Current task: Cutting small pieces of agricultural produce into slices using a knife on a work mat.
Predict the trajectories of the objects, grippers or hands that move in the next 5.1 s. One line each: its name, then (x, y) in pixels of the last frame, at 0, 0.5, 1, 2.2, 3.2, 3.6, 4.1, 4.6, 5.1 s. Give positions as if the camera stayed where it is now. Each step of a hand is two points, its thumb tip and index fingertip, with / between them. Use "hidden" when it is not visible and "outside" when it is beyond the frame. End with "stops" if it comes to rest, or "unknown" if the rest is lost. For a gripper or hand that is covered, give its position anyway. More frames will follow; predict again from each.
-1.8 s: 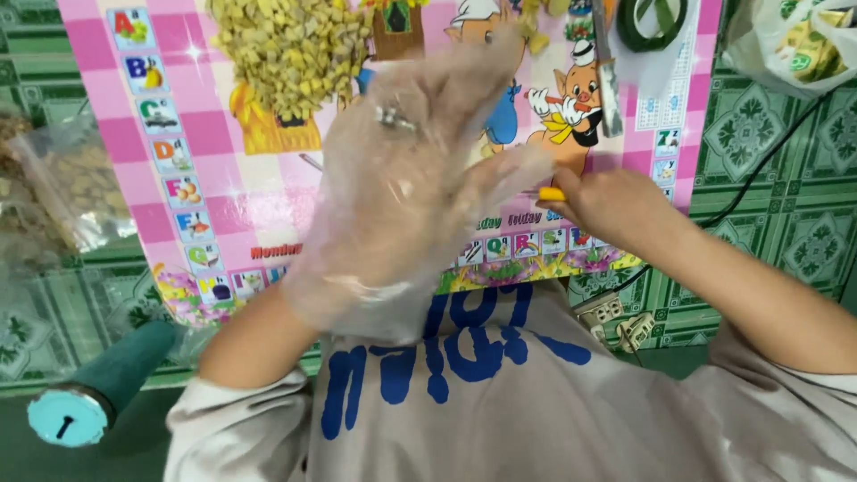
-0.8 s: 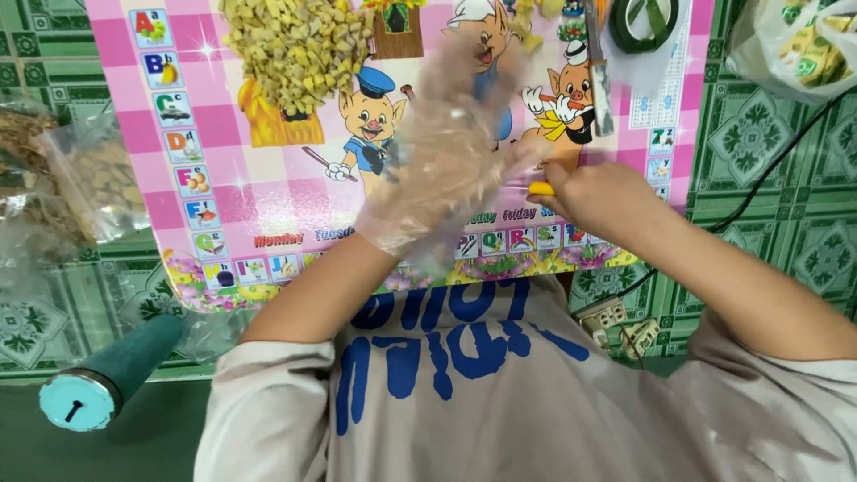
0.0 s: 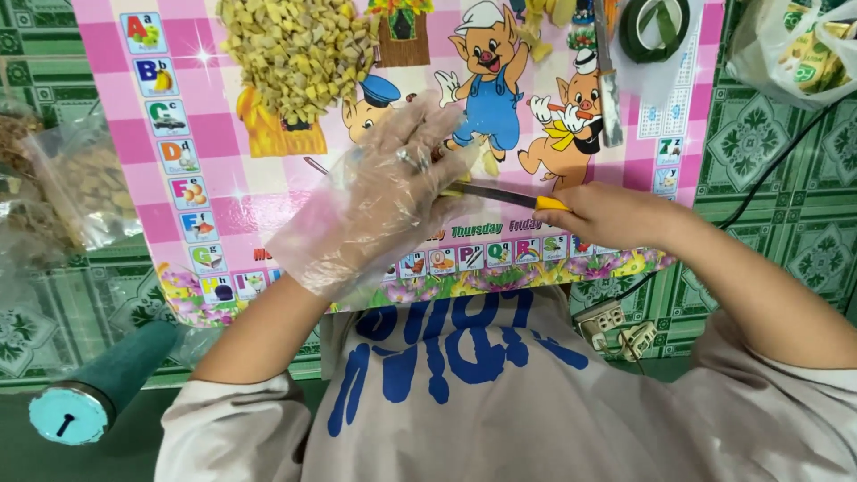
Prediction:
yellow-handled knife: (533, 202) (611, 203) (572, 209) (631, 192) (588, 212) (571, 237) (561, 242) (561, 244) (530, 251)
thin ginger slice: (490, 163) (490, 163) (490, 163) hidden (459, 165) (458, 167) hidden hidden hidden
left hand: (472, 197)/(475, 151) (477, 200)/(452, 138) (469, 195)/(458, 154) (446, 113)/(486, 110) (447, 174)/(454, 141) (436, 161)/(454, 124) (450, 178)/(451, 143) (456, 201)/(448, 153) (469, 221)/(442, 162)
right hand: (543, 218)/(559, 218) (613, 221)/(632, 209) (584, 228)/(598, 214) (639, 218)/(648, 201) (599, 229)/(609, 216) (588, 254)/(589, 234) (578, 259)/(589, 248) (578, 260)/(586, 247) (541, 264)/(549, 244)

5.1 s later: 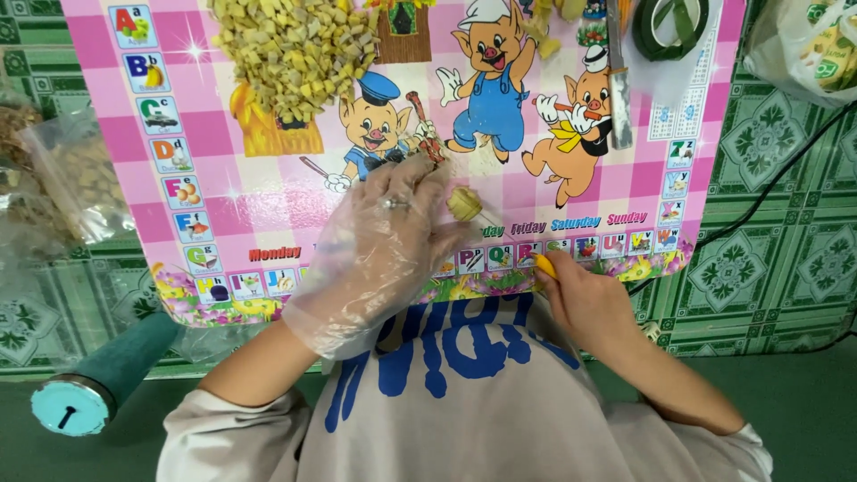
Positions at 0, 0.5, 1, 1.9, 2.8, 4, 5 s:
yellow-handled knife: (534, 257) (536, 218) (532, 214) (525, 203) (551, 215) (532, 201) (536, 196)
peeled ginger chunk: (463, 204) (454, 176) (450, 172) (454, 175) hidden (468, 169) (468, 169)
left hand: (471, 233)/(443, 172) (470, 188)/(439, 150) (470, 208)/(424, 126) (476, 204)/(456, 99) (484, 202)/(476, 171) (467, 213)/(478, 121) (578, 175)/(576, 56)
right hand: (546, 271)/(555, 251) (546, 233)/(557, 220) (547, 225)/(555, 206) (533, 215)/(548, 188) (566, 232)/(574, 215) (542, 214)/(560, 193) (543, 208)/(558, 184)

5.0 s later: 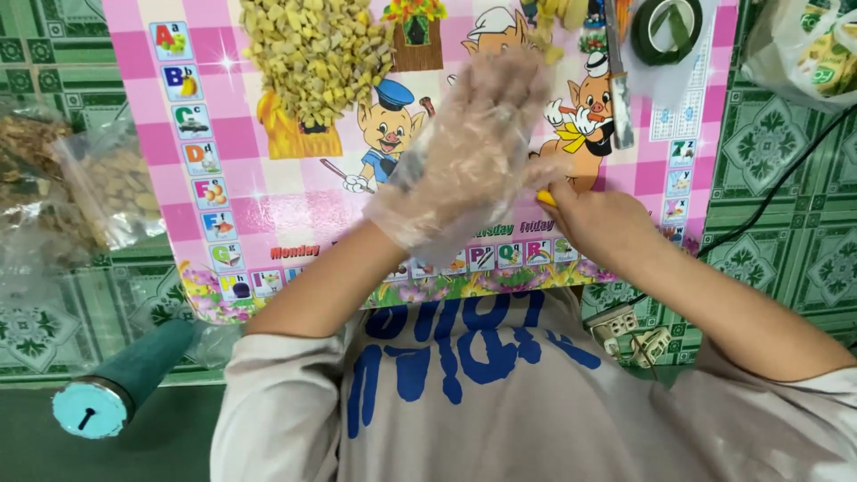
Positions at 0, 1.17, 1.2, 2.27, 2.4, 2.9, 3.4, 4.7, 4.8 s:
yellow-handled knife: (541, 195) (563, 206) (568, 207) (531, 218) (529, 217) (524, 215) (532, 216) (605, 172) (597, 177)
left hand: (577, 162)/(572, 57) (507, 180)/(521, 130) (508, 182)/(520, 130) (487, 256)/(493, 110) (485, 256)/(492, 112) (493, 228)/(505, 95) (573, 154)/(564, 53) (500, 182)/(525, 119) (493, 178)/(514, 117)
right hand: (547, 207)/(562, 184) (575, 222)/(583, 185) (580, 224)/(592, 194) (540, 225)/(555, 219) (538, 226)/(555, 221) (531, 226)/(550, 215) (535, 226)/(552, 203) (620, 199)/(619, 183) (611, 203)/(606, 174)

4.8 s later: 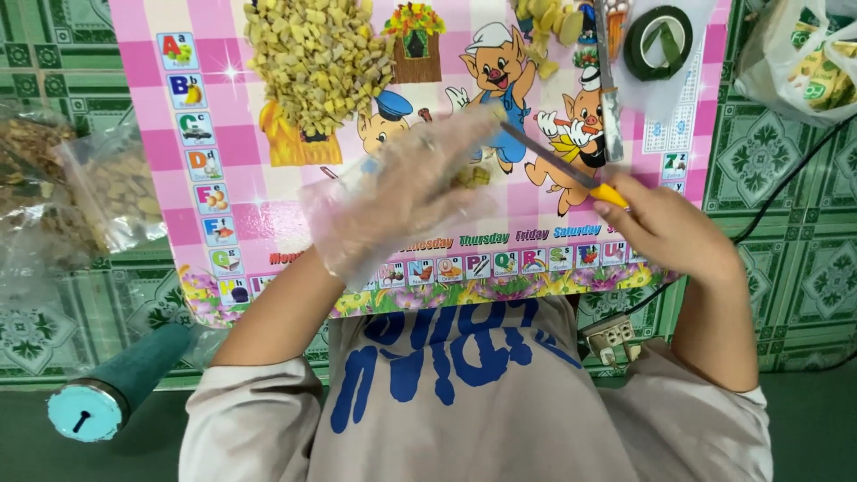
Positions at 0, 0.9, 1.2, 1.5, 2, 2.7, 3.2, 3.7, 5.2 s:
yellow-handled knife: (589, 186) (604, 112) (593, 90) (601, 90) (572, 172) (554, 224) (529, 221) (525, 221) (550, 217)
left hand: (486, 187)/(507, 128) (443, 126)/(441, 91) (460, 117)/(469, 103) (456, 147)/(465, 139) (428, 186)/(435, 154) (413, 221)/(431, 154) (410, 205)/(412, 158) (427, 222)/(440, 165) (458, 212)/(451, 148)
right hand: (603, 212)/(598, 183) (612, 139)/(620, 117) (597, 117)/(602, 107) (598, 116)/(605, 111) (575, 185)/(588, 175) (566, 235)/(581, 230) (545, 231)/(558, 221) (537, 229)/(550, 214) (567, 224)/(585, 212)

